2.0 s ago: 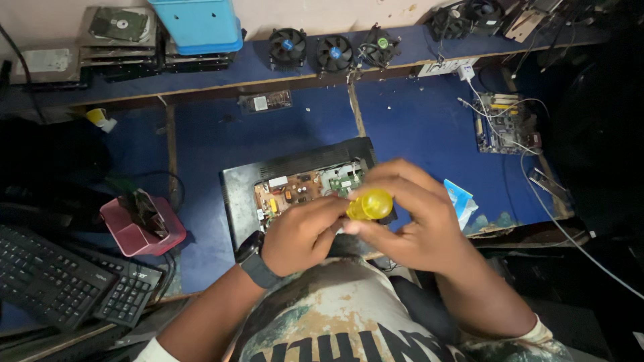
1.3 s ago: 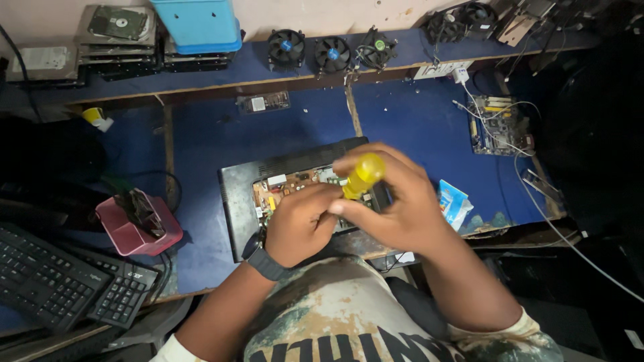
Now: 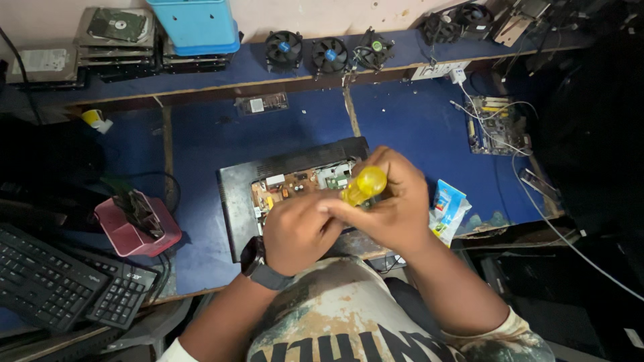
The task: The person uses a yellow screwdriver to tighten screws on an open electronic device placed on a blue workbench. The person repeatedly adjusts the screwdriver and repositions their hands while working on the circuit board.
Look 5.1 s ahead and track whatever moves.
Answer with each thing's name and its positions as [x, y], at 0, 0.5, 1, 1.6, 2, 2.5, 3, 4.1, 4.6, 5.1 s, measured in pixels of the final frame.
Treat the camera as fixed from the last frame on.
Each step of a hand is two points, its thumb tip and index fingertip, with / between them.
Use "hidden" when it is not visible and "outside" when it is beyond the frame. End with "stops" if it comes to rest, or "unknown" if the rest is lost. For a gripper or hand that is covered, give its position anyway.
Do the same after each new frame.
yellow screwdriver: [361, 188] [354, 190] [364, 190] [367, 188] [368, 192] [352, 181] [363, 194] [354, 196] [367, 201] [357, 197]
left hand: [342, 213]/[340, 199] [334, 215]/[332, 213] [336, 215]/[337, 205] [343, 213]/[341, 203] [337, 217]/[344, 199] [332, 210]/[328, 211] [343, 212]/[339, 202] [336, 222]/[326, 220] [341, 226]/[347, 209] [343, 218]/[333, 218]
right hand: [326, 206]/[366, 188] [338, 213]/[340, 181] [328, 215]/[339, 177] [321, 206]/[353, 184] [337, 216]/[353, 185] [347, 213]/[341, 175] [318, 212]/[358, 193] [331, 216]/[334, 185] [329, 221]/[346, 190] [339, 215]/[339, 193]

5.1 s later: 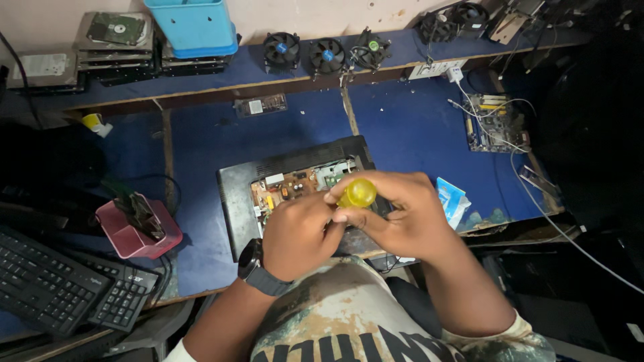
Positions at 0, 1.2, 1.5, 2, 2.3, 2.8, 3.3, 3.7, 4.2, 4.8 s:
yellow screwdriver: [356, 196] [362, 189] [382, 212] [364, 178] [367, 183] [369, 175] [344, 221] [210, 246] [217, 251] [197, 300]
left hand: [342, 217]/[333, 218] [336, 216]/[337, 212] [349, 233]/[356, 220] [333, 214]/[335, 209] [334, 216]/[336, 210] [326, 213]/[343, 201] [321, 221]/[326, 203] [268, 218]/[250, 219] [266, 220]/[247, 218] [245, 257]/[226, 259]
right hand: [338, 214]/[337, 192] [344, 205]/[349, 180] [342, 240]/[351, 200] [328, 198]/[372, 192] [321, 189]/[372, 194] [328, 153]/[362, 192] [352, 251]/[334, 199] [438, 160]/[439, 156] [416, 203]/[417, 197] [413, 191]/[414, 189]

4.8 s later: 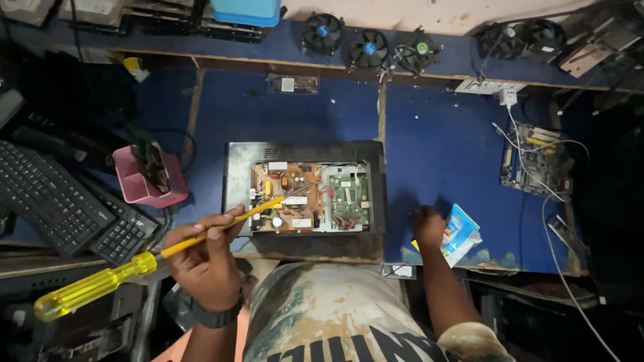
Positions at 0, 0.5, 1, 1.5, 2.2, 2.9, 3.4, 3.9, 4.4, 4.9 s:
yellow screwdriver: [158, 256] [121, 240] [96, 226] [103, 215] [114, 225] [104, 235] [105, 234] [166, 206] [253, 162] [292, 163]
left hand: [216, 228]/[197, 224] [182, 228]/[166, 217] [162, 222]/[150, 210] [169, 215]/[158, 202] [183, 229]/[173, 219] [172, 232]/[160, 226] [172, 232]/[160, 222] [222, 203]/[221, 189] [273, 201]/[277, 183] [295, 196]/[291, 188]
right hand: [415, 205]/[417, 203] [386, 205]/[384, 198] [331, 220]/[324, 218] [329, 221]/[321, 218] [331, 229]/[325, 224] [324, 225]/[318, 218] [326, 222]/[316, 211] [295, 207]/[300, 163] [236, 220]/[231, 132] [287, 188]/[284, 143]

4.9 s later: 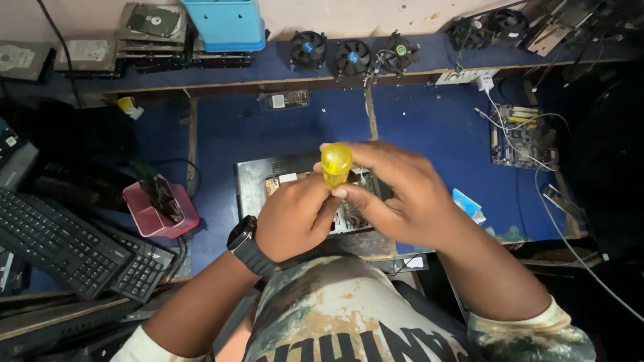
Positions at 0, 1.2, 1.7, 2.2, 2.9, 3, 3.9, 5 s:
yellow screwdriver: [336, 169] [342, 178] [342, 178] [343, 183] [353, 181] [352, 180] [337, 172] [342, 194]
left hand: [337, 201]/[333, 194] [343, 203]/[336, 200] [341, 204]/[338, 197] [338, 208]/[338, 199] [334, 201]/[333, 193] [333, 201]/[336, 192] [330, 199]/[340, 183] [332, 214]/[335, 199]
right hand: [341, 190]/[335, 150] [345, 196]/[335, 159] [346, 197]/[336, 160] [345, 201]/[340, 164] [327, 205]/[339, 178] [329, 206]/[335, 174] [344, 192]/[330, 152] [318, 219]/[323, 182]

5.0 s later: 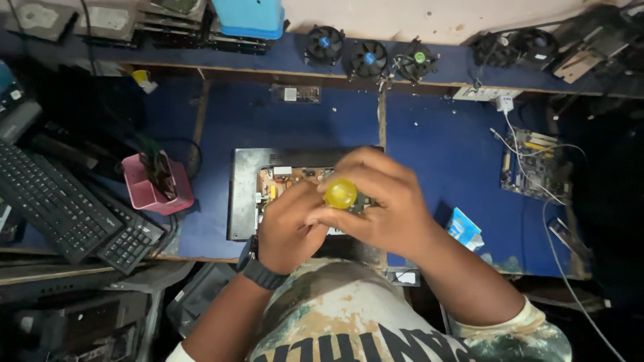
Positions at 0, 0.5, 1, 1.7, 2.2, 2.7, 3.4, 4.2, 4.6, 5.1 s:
yellow screwdriver: [340, 195] [357, 184] [358, 197] [356, 189] [344, 184] [353, 184] [351, 180] [350, 181] [350, 179] [342, 186]
left hand: [328, 213]/[333, 199] [343, 213]/[343, 202] [335, 215]/[339, 208] [337, 213]/[340, 202] [336, 207]/[337, 196] stops
right hand: [313, 216]/[323, 180] [320, 205]/[346, 174] [341, 221]/[324, 171] [342, 222]/[343, 170] [312, 205]/[356, 183] [337, 204]/[340, 157] [354, 203]/[343, 154] [344, 205]/[338, 165] [330, 198]/[344, 176] [335, 212]/[319, 178]

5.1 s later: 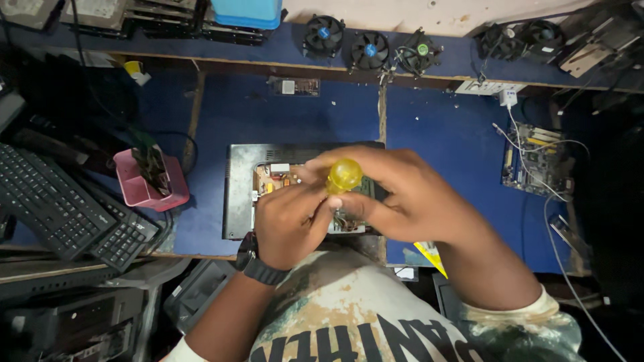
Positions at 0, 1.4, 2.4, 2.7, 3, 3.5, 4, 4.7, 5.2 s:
yellow screwdriver: [342, 179] [350, 186] [175, 235] [172, 241] [169, 242] [165, 241] [160, 213] [160, 193] [160, 188]
left hand: [333, 200]/[330, 188] [338, 206]/[337, 193] [228, 219]/[214, 216] [224, 226]/[212, 221] [219, 228]/[205, 220] [215, 227]/[201, 219] [213, 206]/[201, 196] [214, 196]/[203, 182] [214, 191]/[203, 178]
right hand: [334, 205]/[318, 170] [334, 208]/[330, 165] [414, 212]/[411, 210] [412, 215]/[411, 210] [410, 210]/[415, 203] [414, 203]/[419, 201] [417, 188]/[419, 179] [362, 211]/[358, 207] [357, 209]/[353, 205]

